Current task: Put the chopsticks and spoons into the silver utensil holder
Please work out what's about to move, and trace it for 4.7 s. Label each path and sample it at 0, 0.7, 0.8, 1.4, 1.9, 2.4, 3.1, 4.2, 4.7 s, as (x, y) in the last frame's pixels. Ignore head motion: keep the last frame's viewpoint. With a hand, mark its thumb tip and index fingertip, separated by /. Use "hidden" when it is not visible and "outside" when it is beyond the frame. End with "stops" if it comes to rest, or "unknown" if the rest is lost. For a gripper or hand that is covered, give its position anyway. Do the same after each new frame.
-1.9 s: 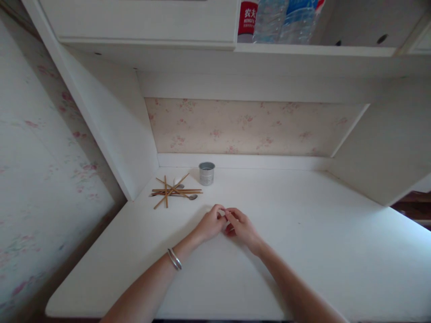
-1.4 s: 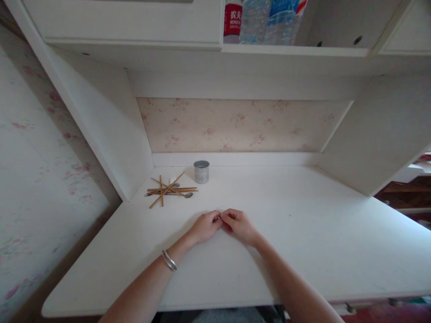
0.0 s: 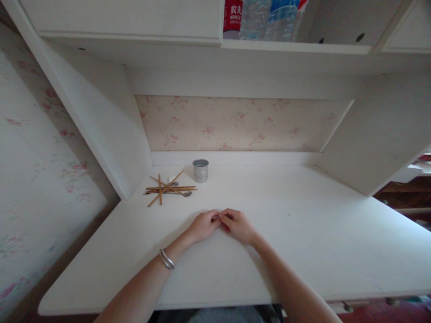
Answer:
wooden chopstick: (166, 185) (166, 185) (166, 185) (166, 185) (166, 185) (166, 185) (166, 185) (165, 184) (169, 204)
wooden chopstick: (166, 188) (166, 188) (166, 188) (166, 188) (166, 188) (166, 188) (166, 188) (169, 186) (178, 206)
wooden chopstick: (160, 189) (160, 189) (160, 189) (160, 189) (160, 189) (160, 189) (160, 189) (161, 186) (166, 209)
metal spoon: (175, 193) (175, 193) (175, 193) (175, 193) (175, 193) (175, 193) (175, 193) (177, 193) (186, 215)
left hand: (221, 220)/(223, 221) (220, 220)/(224, 222) (220, 220)/(224, 222) (220, 220)/(224, 221) (220, 220)/(224, 221) (220, 220)/(223, 221) (220, 220)/(223, 222) (183, 182)/(180, 178) (192, 204)/(190, 202)

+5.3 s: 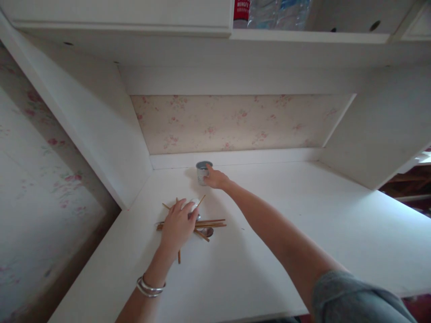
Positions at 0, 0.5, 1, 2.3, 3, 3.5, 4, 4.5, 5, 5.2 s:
silver utensil holder: (203, 173) (218, 174) (250, 213) (249, 211) (245, 209) (245, 210) stops
wooden chopstick: (185, 222) (187, 224) (189, 227) (189, 206) (219, 166) (235, 179) (242, 169) (243, 183) (243, 186) (243, 187)
left hand: (196, 209)/(195, 204) (175, 208)/(174, 216) (176, 208)/(175, 216) (175, 205)/(179, 205) (223, 175)/(221, 174) (233, 162)/(232, 163) (244, 163)/(241, 160) (245, 184)/(242, 181) (245, 188)/(244, 186) (245, 191)/(241, 185)
right hand: (204, 177)/(207, 168) (225, 174)/(223, 173) (258, 213)/(253, 211) (262, 216)/(263, 194) (240, 221)/(244, 199) (241, 223)/(245, 199) unknown

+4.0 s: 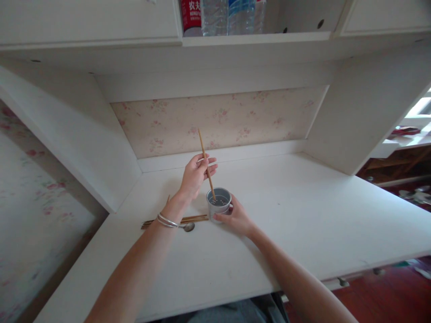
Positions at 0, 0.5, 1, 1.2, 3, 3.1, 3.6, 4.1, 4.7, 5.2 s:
wooden chopstick: (207, 165) (214, 178) (214, 181) (214, 181) (220, 182) stops
wooden chopstick: (168, 222) (168, 222) (168, 222) (168, 222) (168, 227) (168, 229) (172, 215) (223, 164) (223, 181) (216, 184)
left hand: (210, 159)/(210, 157) (217, 179)/(216, 176) (217, 182)/(218, 182) (216, 185)/(215, 180) (230, 213)/(217, 195) (230, 215)/(219, 196) (232, 216)/(220, 197) unknown

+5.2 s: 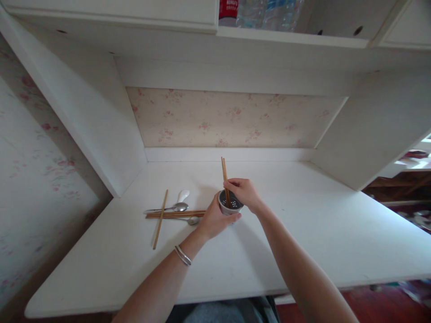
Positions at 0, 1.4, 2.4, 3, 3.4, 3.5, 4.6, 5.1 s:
wooden chopstick: (161, 219) (161, 219) (161, 216) (193, 173) (222, 169) (226, 177) (231, 178) hidden
left hand: (241, 215)/(230, 193) (242, 215)/(234, 193) (168, 203)/(162, 210) (193, 161)/(191, 163) (223, 162)/(221, 163) (227, 172)/(225, 173) (237, 195)/(228, 184) (246, 215)/(235, 193)
right hand: (225, 182)/(224, 187) (230, 213)/(235, 186) (229, 212)/(231, 192) (228, 212)/(231, 192) (228, 213)/(230, 192) (229, 212)/(231, 192) (228, 212)/(231, 191) (246, 197)/(251, 181)

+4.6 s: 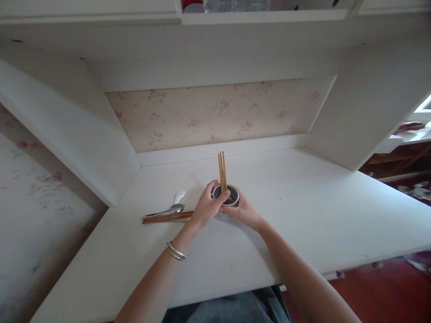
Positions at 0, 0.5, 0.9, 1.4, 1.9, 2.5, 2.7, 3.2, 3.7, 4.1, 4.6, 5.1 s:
wooden chopstick: (173, 215) (173, 215) (172, 215) (172, 214) (201, 177) (236, 174) (232, 177) (230, 178) (231, 178) hidden hidden hidden
left hand: (227, 191)/(219, 181) (239, 210)/(227, 189) unknown
right hand: (220, 209)/(222, 188) (235, 193)/(238, 175) (181, 215)/(185, 214) (182, 212)/(184, 211) (204, 166)/(204, 159) (236, 172)/(233, 171) (232, 175)/(229, 175) (229, 176)/(227, 178) (230, 206)/(233, 183) (229, 207)/(232, 187) stops

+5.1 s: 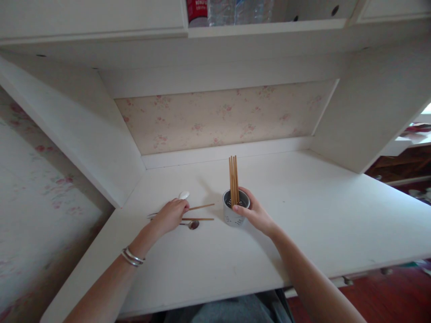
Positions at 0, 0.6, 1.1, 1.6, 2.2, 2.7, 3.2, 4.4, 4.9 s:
wooden chopstick: (184, 211) (206, 158) (228, 182) stops
wooden chopstick: (185, 219) (185, 219) (185, 219) (185, 219) (185, 219) (185, 219) (185, 219) (180, 219) (180, 210)
left hand: (186, 209)/(188, 213) (209, 160)/(209, 157) (232, 185)/(232, 185) (231, 182)/(232, 189) (233, 195)/(231, 185) (235, 211)/(224, 188) (241, 219)/(228, 190) unknown
right hand: (233, 206)/(235, 189) (233, 209)/(237, 189) (234, 209)/(236, 188) (234, 209)/(236, 188) (235, 208)/(236, 188) (235, 210)/(234, 190) (247, 195)/(236, 188) (186, 220)/(186, 216) (188, 208)/(186, 206)

